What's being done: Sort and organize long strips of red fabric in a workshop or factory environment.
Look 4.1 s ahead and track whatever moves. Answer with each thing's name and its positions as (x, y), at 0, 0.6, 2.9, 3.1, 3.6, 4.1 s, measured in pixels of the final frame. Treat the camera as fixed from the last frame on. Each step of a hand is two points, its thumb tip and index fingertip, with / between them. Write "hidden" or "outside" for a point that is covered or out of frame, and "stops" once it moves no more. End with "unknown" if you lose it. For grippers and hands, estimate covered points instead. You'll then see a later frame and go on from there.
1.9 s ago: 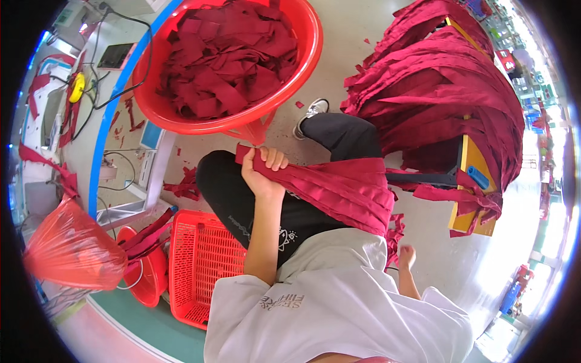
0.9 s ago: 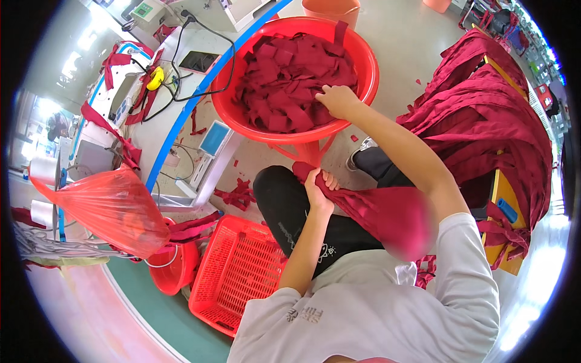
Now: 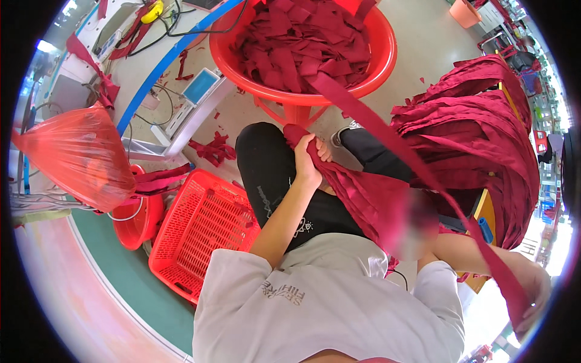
long red fabric strip: (418, 163) (333, 130) hidden hidden hidden hidden
long red fabric strip: hidden hidden hidden hidden (328, 74) (407, 127)
left hand: (312, 135)/(316, 148) (324, 145)/(336, 155) (318, 139)/(322, 151) (317, 140)/(320, 150) (315, 133)/(322, 141) (328, 135)/(331, 149)

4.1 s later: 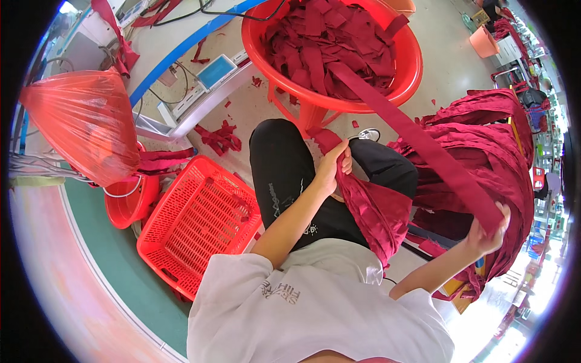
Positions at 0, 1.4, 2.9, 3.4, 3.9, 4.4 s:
bundle of red fabric strips: (377, 213) (370, 209) (367, 211) (367, 210) (364, 207) (372, 207)
long red fabric strip: (422, 145) (358, 126) (356, 128) (355, 129) (357, 126) (362, 128)
left hand: (344, 141)/(345, 155) (375, 166)/(376, 160) (381, 175)/(378, 152) (374, 160)/(375, 158) (359, 148)/(367, 164) (346, 143)/(356, 155)
right hand: (499, 229)/(502, 215) (365, 147)/(359, 144) (375, 149)/(371, 141) (376, 147)/(374, 137) (382, 143)/(379, 135) (382, 178)/(378, 172)

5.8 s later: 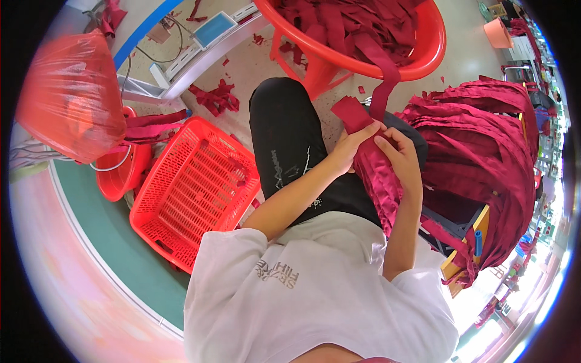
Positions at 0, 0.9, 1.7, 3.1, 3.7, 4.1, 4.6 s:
bundle of red fabric strips: (379, 181) (376, 180) (389, 187) (459, 237) (488, 316) (460, 269) (505, 260)
long red fabric strip: (379, 98) (401, 118) hidden hidden hidden hidden hidden
left hand: (373, 122)/(381, 127) (338, 101)/(348, 119) (350, 97)/(347, 117) unknown
right hand: (378, 139)/(380, 144) (397, 195)/(404, 188) (382, 257)/(379, 257) (367, 316)/(368, 298) (408, 347)/(409, 349) (382, 326)/(387, 328) (455, 331)/(457, 335)

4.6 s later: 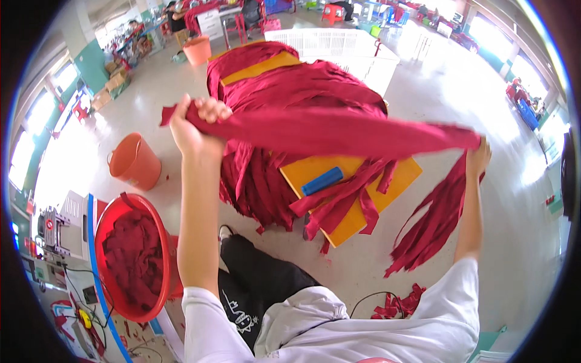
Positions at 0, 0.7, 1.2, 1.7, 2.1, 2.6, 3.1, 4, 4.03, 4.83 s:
bundle of red fabric strips: (340, 133) (269, 104) (272, 144) (259, 131) (261, 124) (260, 137) stops
left hand: (183, 96)/(192, 108) (141, 170)/(143, 175) (210, 223)/(217, 224) (228, 253)/(234, 251) (249, 271)/(253, 270) (240, 274)/(245, 274) (232, 275)/(237, 275) (216, 277)/(221, 275) (210, 277)/(216, 276) (220, 278)/(221, 279)
right hand: (473, 142)/(479, 135) (356, 21)/(337, 6) (275, 92)/(266, 87) (274, 102)/(264, 95) (278, 106)/(261, 91) (318, 247)/(310, 237) (287, 295)/(299, 295) (227, 320)/(224, 313) (228, 320)/(225, 313) (234, 317)/(236, 309)

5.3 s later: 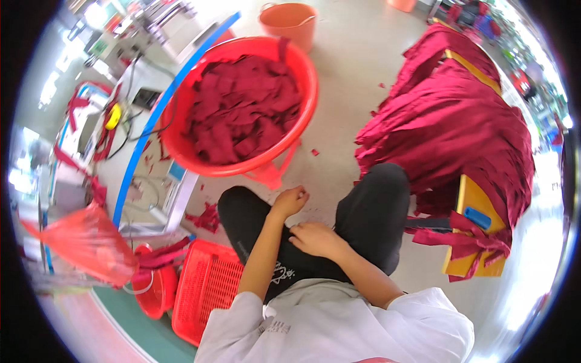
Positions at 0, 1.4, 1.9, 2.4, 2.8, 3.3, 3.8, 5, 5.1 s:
long red fabric strip: hidden hidden (228, 91) (278, 93) (314, 178) (283, 183) (286, 182) (281, 157) (275, 200)
long red fabric strip: hidden hidden hidden hidden hidden hidden hidden (254, 154) (270, 178)
left hand: (308, 195)/(303, 194) (262, 101)/(264, 102) (237, 101)/(229, 91) (301, 129)/(305, 112) (285, 312)/(347, 287) (305, 246)/(293, 213) (257, 224)/(280, 212) (285, 192)/(291, 204) (319, 243)/(318, 256)
right hand: (292, 240)/(296, 234) (294, 245)/(295, 236) (294, 243)/(297, 233) (297, 231)/(296, 221) (326, 191)/(367, 174) (303, 236)/(290, 228) (300, 231)/(293, 219) (306, 216)/(307, 196) (315, 215)/(311, 191)

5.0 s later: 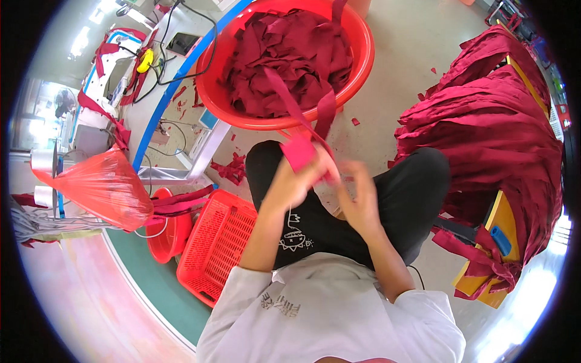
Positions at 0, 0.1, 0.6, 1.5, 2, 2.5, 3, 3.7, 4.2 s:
long red fabric strip: (325, 118) (309, 163) (314, 140) (321, 141) (317, 138) (316, 140) (319, 141) (340, 146) (427, 177)
long red fabric strip: (295, 109) (309, 139) (297, 145) (293, 139) (294, 138) (292, 136) (293, 136) (331, 148) (417, 180)
left hand: (322, 157)/(326, 171) (347, 221)/(342, 234) (315, 215)/(323, 230) (285, 176)/(301, 181) (289, 195)/(306, 187) (302, 181)/(303, 171) (286, 176)/(307, 171) (343, 283)/(318, 297) (218, 189)/(220, 215)
right hand: (338, 187)/(343, 166) (348, 189)/(351, 162) (337, 234)/(341, 227) (311, 221)/(317, 218) (331, 185)/(323, 192) (320, 187)/(322, 190) (311, 198)/(314, 185) (358, 168)/(358, 168) (528, 235)/(541, 250)

